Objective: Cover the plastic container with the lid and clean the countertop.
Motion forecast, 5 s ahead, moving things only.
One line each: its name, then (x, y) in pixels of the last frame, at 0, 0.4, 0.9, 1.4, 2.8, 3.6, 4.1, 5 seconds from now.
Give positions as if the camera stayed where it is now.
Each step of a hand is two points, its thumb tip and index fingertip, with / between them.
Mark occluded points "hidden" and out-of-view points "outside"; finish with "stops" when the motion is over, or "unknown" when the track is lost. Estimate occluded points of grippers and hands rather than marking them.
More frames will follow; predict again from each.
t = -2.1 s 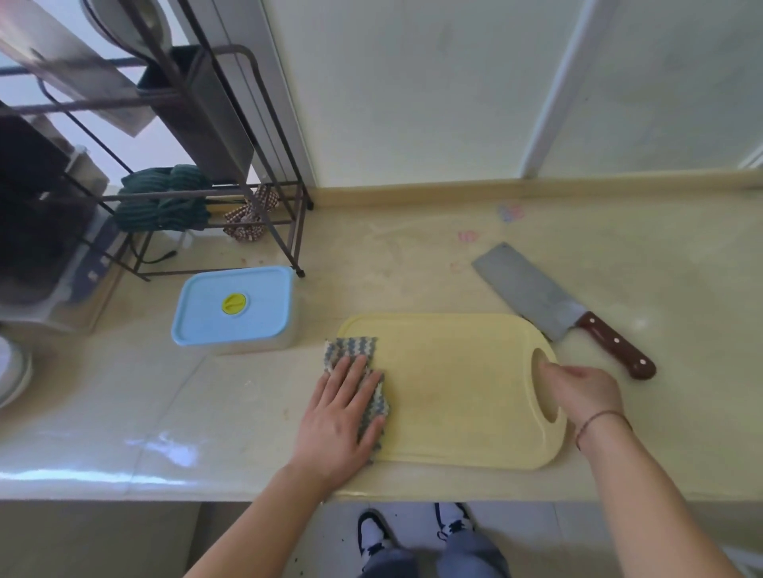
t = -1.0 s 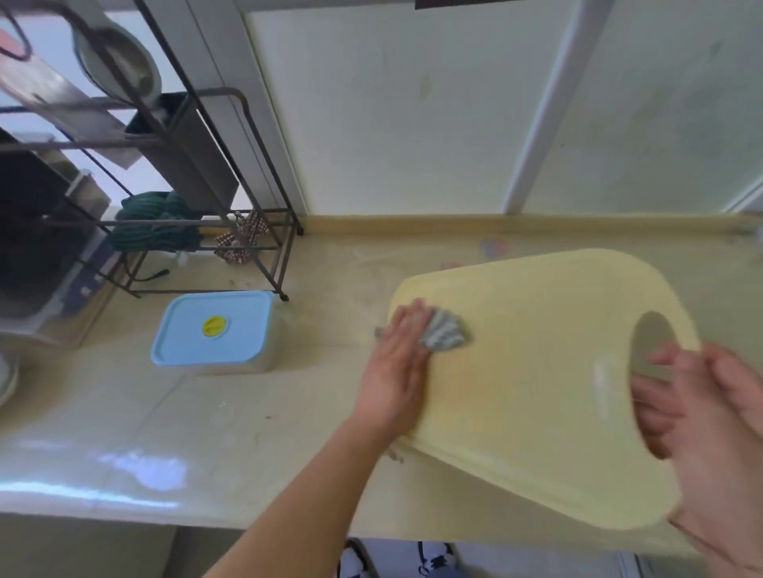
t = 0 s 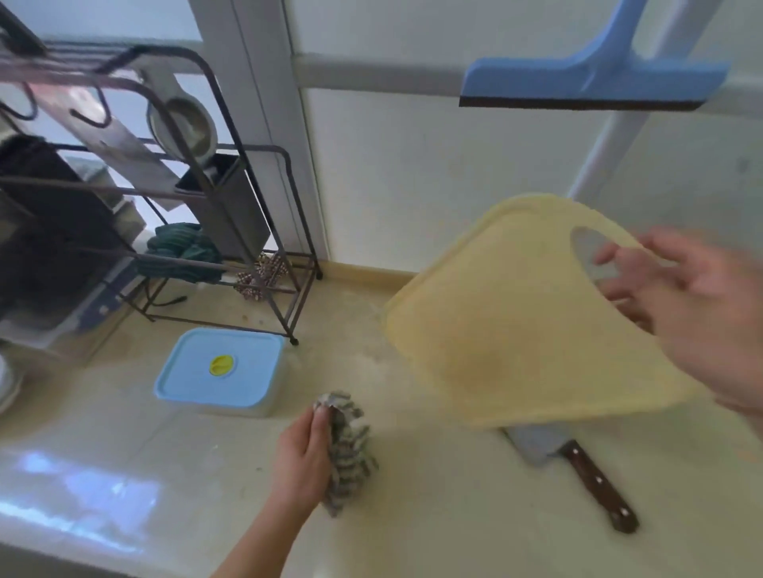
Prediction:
yellow cutting board: (531, 319) (379, 241) (367, 225) (366, 224) (380, 222) stops
grey and white striped cloth: (346, 450) (299, 478) (288, 485) (294, 481) (436, 478) (393, 560) (332, 441) (349, 427)
cleaver with wooden handle: (560, 450) (560, 450) (560, 450) (560, 450) (466, 543) (422, 526) (494, 508) (585, 458)
left hand: (324, 399)/(334, 429) (300, 437)/(306, 436) (294, 467)/(276, 435) (283, 504)/(278, 429) (426, 487)/(440, 442) (300, 450)/(399, 439) (283, 386)/(329, 373) (347, 402)/(329, 359)
right hand: (607, 242)/(590, 259) (363, 148)/(358, 163) (365, 133)/(376, 135) (389, 168)/(374, 143) outside/(489, 570) (484, 577)/(453, 551) (596, 547)/(565, 503) (646, 526)/(648, 493)

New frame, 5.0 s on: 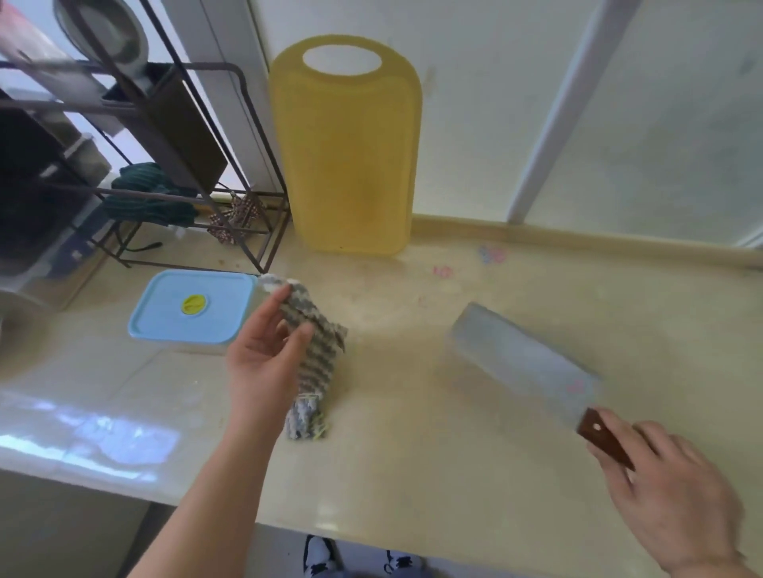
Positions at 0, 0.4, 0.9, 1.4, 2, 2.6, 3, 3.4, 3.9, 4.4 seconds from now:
grey and white striped cloth: (312, 355) (349, 343) (471, 297) (561, 337) (402, 370) (426, 331) (604, 370) (508, 422) (334, 421) (197, 394)
cleaver with wooden handle: (551, 384) (614, 355) (605, 342) stops
left hand: (309, 331)/(289, 289) (340, 311)/(320, 266) (463, 268)/(462, 222) (517, 297)/(523, 288) (369, 331)/(371, 329) (346, 325)/(347, 321) (527, 318)/(532, 315) (457, 360)/(458, 363) (288, 376)/(299, 373) (133, 400)/(145, 390)
right hand: (602, 442)/(610, 414) (630, 416)/(651, 407) (505, 379)/(538, 304) (593, 368)/(599, 358) (413, 444)/(422, 402) (472, 348)/(473, 323) (649, 399)/(645, 372) (502, 479)/(491, 445) (314, 471)/(319, 441) (180, 424)/(197, 404)

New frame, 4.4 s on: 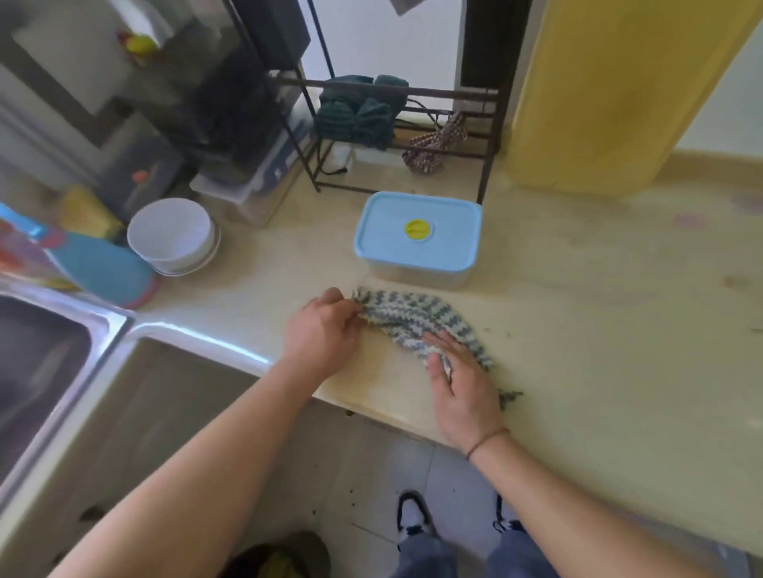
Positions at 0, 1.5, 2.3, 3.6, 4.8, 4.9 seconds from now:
grey and white striped cloth: (423, 324) (495, 328) (435, 339) outside outside (278, 563)
black trash bin with peelings: (280, 560) (280, 560) (280, 560) (280, 560) outside outside
left hand: (355, 322)/(359, 314) (439, 339)/(449, 323) (366, 352)/(379, 344) outside outside outside
right hand: (431, 350)/(421, 334) (512, 338)/(501, 326) (471, 334)/(457, 352) outside outside/(245, 568) outside/(274, 541)

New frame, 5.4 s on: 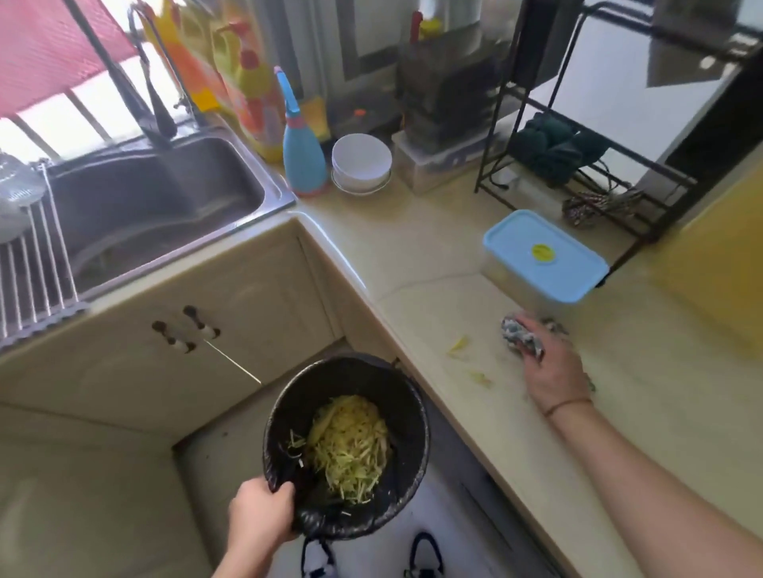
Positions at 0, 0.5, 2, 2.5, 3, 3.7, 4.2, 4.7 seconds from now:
grey and white striped cloth: (527, 338) (385, 444) hidden hidden (311, 451) (241, 440) (199, 409) (116, 252)
black trash bin with peelings: (347, 446) (354, 452) hidden hidden (304, 503) (223, 474) (158, 443) hidden
left hand: (286, 492)/(291, 509) (305, 491)/(314, 505) unknown
right hand: (520, 345)/(517, 319) (391, 456)/(372, 416) unknown

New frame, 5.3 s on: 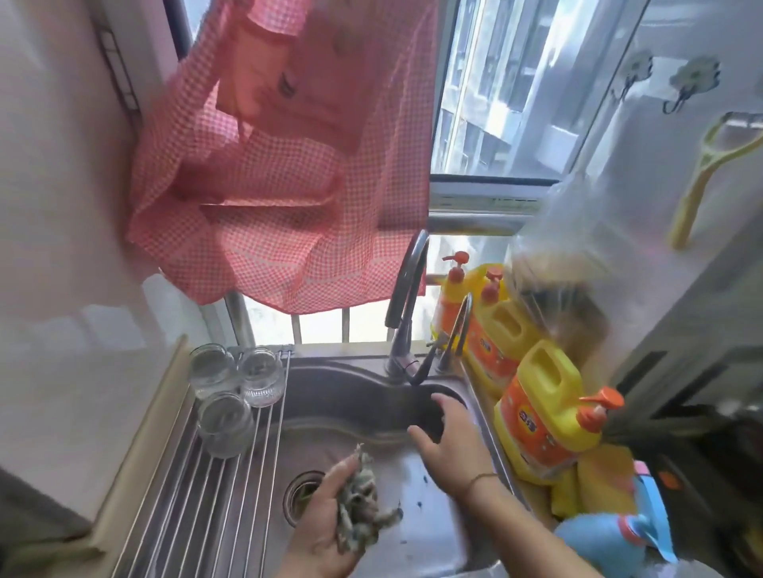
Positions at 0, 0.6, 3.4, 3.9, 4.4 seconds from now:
grey and white striped cloth: (360, 503) (366, 469) (368, 457) (360, 460) (364, 453)
left hand: (362, 458)/(371, 461) (351, 437)/(381, 441) unknown
right hand: (407, 424)/(421, 393) (412, 381)/(416, 356) (361, 456)/(359, 440) (369, 435)/(360, 436) (388, 455)/(382, 430)

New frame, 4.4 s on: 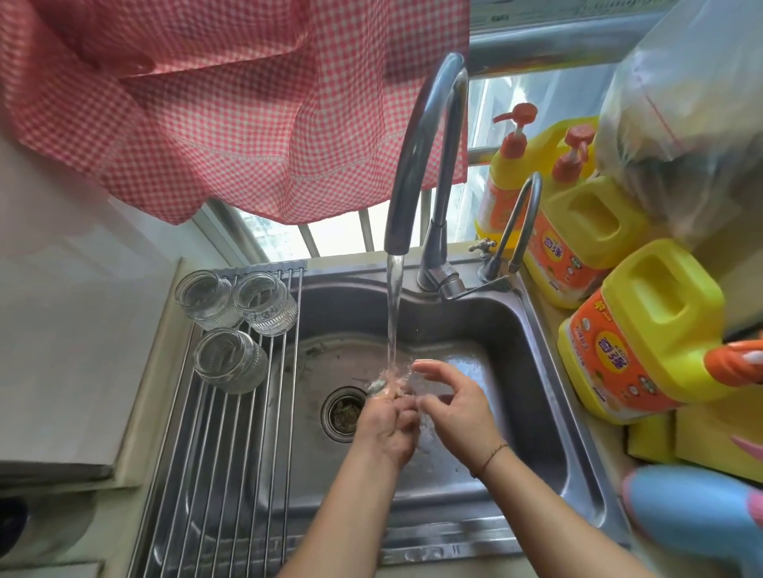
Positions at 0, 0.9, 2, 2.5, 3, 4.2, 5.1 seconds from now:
grey and white striped cloth: (391, 389) (395, 399) (388, 424) (380, 423) (398, 439) hidden hidden
left hand: (398, 377)/(404, 383) (388, 365)/(400, 364) (379, 402)/(408, 395) unknown
right hand: (418, 398)/(409, 369) (494, 233)/(479, 264) (372, 415)/(363, 396) (342, 402)/(377, 443) (397, 415)/(396, 422) unknown

